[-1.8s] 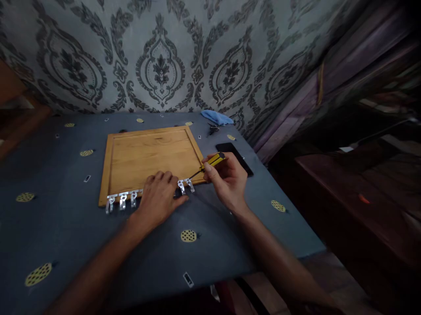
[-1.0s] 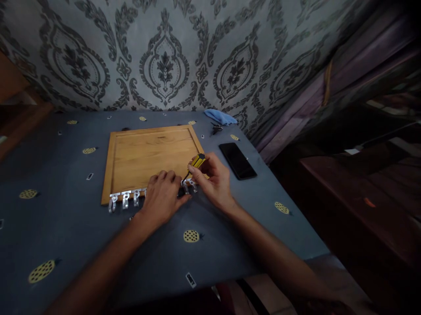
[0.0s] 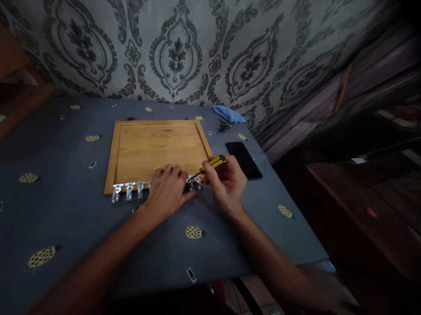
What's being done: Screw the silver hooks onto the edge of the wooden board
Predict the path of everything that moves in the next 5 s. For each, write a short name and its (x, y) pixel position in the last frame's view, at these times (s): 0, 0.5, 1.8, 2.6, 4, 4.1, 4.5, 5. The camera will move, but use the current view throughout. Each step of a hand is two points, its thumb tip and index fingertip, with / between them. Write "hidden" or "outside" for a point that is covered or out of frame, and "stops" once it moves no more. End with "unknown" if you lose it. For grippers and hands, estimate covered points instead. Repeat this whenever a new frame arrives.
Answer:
yellow and black screwdriver: (209, 165) (208, 165) (202, 157) (196, 153) (197, 158) (197, 158) (196, 158) (193, 160)
left hand: (193, 191)/(184, 180) (193, 190)/(184, 179) (208, 158)/(217, 155) (202, 148)/(213, 145) (195, 156)/(207, 157) (195, 157)/(208, 158) (195, 157)/(208, 158) (190, 156)/(203, 162)
right hand: (203, 164)/(207, 163) (200, 163)/(209, 165) (184, 194)/(186, 181) (179, 195)/(180, 172) (173, 196)/(176, 178) (173, 196)/(177, 178) (173, 195)/(177, 179) (173, 194)/(179, 182)

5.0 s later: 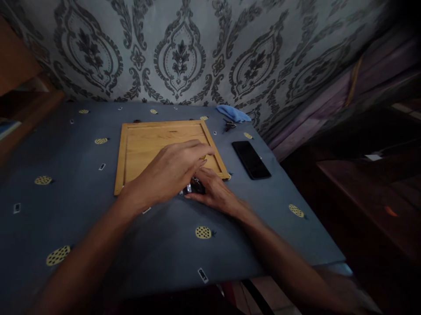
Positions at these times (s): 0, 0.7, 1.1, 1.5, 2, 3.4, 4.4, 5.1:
yellow and black screwdriver: (202, 160) (202, 158) (203, 156) (210, 160) (204, 158) (186, 159) (181, 162) (179, 156)
left hand: (200, 157)/(212, 162) (210, 159)/(216, 158) (205, 156)/(216, 152) (210, 160)/(215, 156) (207, 159)/(216, 155) (190, 157)/(199, 150) (189, 158)/(197, 150) (183, 151)/(187, 142)
right hand: (181, 194)/(186, 183) (181, 195)/(183, 180) (183, 194)/(185, 182) (184, 194)/(186, 181) (183, 194)/(186, 180) (178, 200)/(175, 174) (178, 199)/(174, 175) (176, 196)/(171, 173)

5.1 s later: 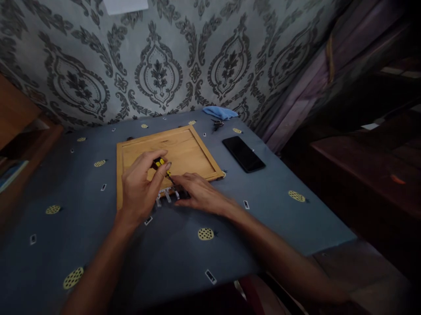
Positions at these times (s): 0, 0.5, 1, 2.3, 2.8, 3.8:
left hand: (167, 162)/(169, 154) (169, 165)/(174, 157) (170, 167)/(177, 158) (163, 170)/(169, 160) (163, 170)/(169, 160) (169, 175)/(177, 162)
right hand: (174, 203)/(166, 182) (175, 203)/(166, 182) (166, 202)/(162, 178) (166, 202)/(157, 176) (165, 201)/(158, 177) (167, 203)/(158, 182)

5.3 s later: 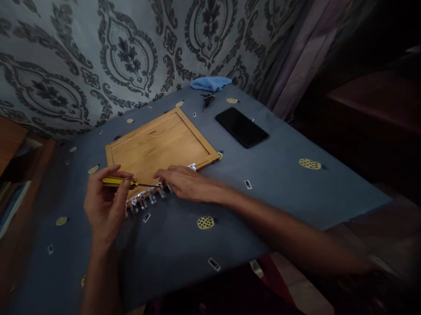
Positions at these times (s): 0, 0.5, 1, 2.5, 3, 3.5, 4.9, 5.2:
yellow and black screwdriver: (126, 182) (129, 183) (133, 181) (132, 182) (139, 178) (144, 175) stops
left hand: (130, 178)/(120, 167) (132, 179)/(124, 167) (139, 177)/(133, 168) (121, 154)/(138, 169) (150, 153)/(155, 170) (162, 159)/(160, 179) (149, 145)/(150, 152) (153, 148)/(153, 153)
right hand: (168, 182)/(153, 179) (165, 182)/(154, 179) (167, 183)/(159, 185) stops

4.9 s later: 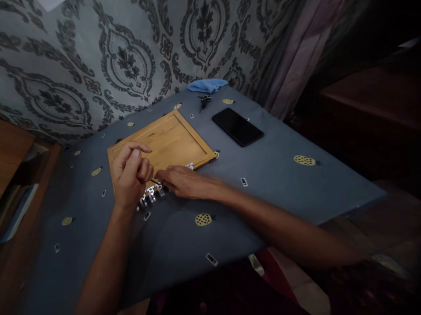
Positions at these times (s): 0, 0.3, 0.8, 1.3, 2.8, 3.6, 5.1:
yellow and black screwdriver: (140, 173) (141, 173) (127, 178) (132, 179) (133, 180) (133, 181) (139, 173)
left hand: (145, 146)/(147, 153) (148, 148)/(150, 153) (118, 148)/(120, 154) (122, 151)/(126, 160) (118, 154)/(129, 164) (121, 154)/(130, 166) (135, 140)/(144, 154)

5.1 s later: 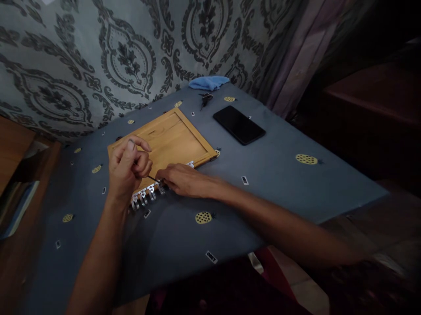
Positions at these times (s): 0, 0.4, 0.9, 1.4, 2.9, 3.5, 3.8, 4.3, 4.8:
yellow and black screwdriver: (139, 170) (143, 168) (127, 173) (129, 177) (109, 188) (115, 188) stops
left hand: (135, 136)/(144, 151) (142, 143)/(153, 159) (107, 139)/(127, 159) (112, 144)/(129, 162) (94, 159)/(116, 173) (101, 161)/(122, 170) (102, 166)/(124, 170) (100, 161)/(120, 167) (104, 156)/(119, 164)
right hand: (166, 180)/(162, 185) (165, 181)/(159, 182) (165, 180)/(157, 180) (165, 180)/(156, 180) (153, 179)/(144, 180) stops

